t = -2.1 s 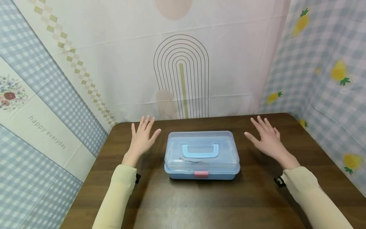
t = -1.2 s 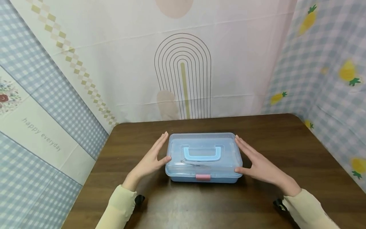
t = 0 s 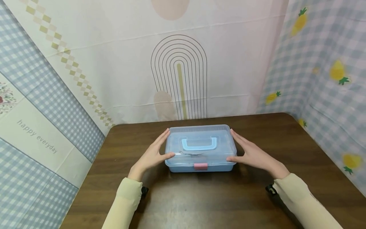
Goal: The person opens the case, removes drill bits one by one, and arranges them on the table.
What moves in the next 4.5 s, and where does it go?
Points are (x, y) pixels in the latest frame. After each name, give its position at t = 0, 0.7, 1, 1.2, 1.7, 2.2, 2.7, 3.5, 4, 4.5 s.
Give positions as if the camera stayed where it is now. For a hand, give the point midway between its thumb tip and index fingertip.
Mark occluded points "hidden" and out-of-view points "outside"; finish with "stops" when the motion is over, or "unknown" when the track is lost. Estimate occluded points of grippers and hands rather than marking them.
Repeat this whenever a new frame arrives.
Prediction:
right hand: (230, 143) (231, 143) (232, 145) (234, 148) (234, 160) (227, 168) (215, 168) (208, 166) stops

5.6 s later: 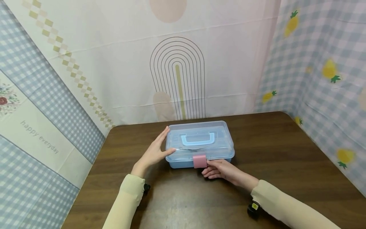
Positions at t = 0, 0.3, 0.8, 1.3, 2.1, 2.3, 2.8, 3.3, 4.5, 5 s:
right hand: (206, 165) (206, 164) (205, 163) (204, 164) (204, 171) (204, 176) (205, 182) stops

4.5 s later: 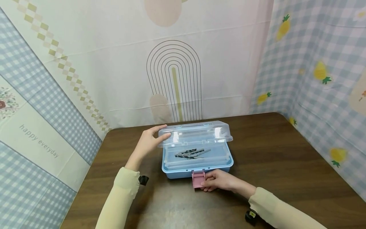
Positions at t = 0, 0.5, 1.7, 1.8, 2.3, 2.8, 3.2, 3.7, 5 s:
left hand: (170, 129) (168, 123) (169, 106) (169, 106) (168, 105) (165, 103) (164, 105) (163, 109) (166, 117)

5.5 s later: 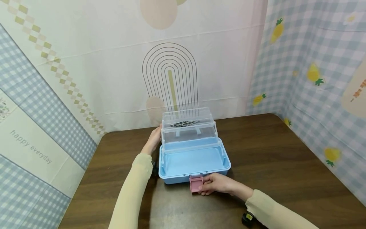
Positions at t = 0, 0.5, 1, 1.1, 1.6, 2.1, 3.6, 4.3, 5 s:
left hand: (165, 124) (165, 125) (162, 126) (162, 127) (162, 130) (161, 135) (167, 155) (167, 156) unknown
right hand: (201, 189) (200, 189) (200, 189) (201, 189) (207, 186) (221, 181) (222, 154) (223, 150) (222, 127)

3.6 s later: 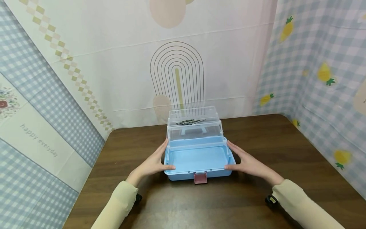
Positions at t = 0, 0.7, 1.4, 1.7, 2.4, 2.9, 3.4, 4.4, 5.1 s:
right hand: (227, 153) (228, 149) (228, 126) (224, 122) (211, 111) (207, 112) (206, 117) (203, 122) (205, 123)

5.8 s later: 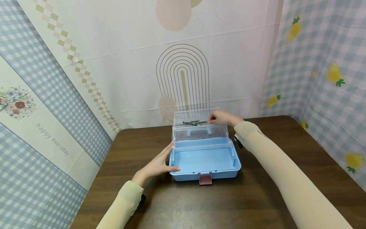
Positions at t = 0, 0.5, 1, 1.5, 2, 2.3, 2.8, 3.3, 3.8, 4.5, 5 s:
thin metal drill bit: (201, 123) (203, 122) (204, 121) (209, 112) (223, 106) (234, 105) (245, 111) (246, 123) (246, 130) (247, 132) (249, 132)
right hand: (210, 123) (211, 122) (211, 116) (217, 108) (231, 103) (244, 101) (254, 107) (255, 118) (254, 125) (256, 126) (258, 127)

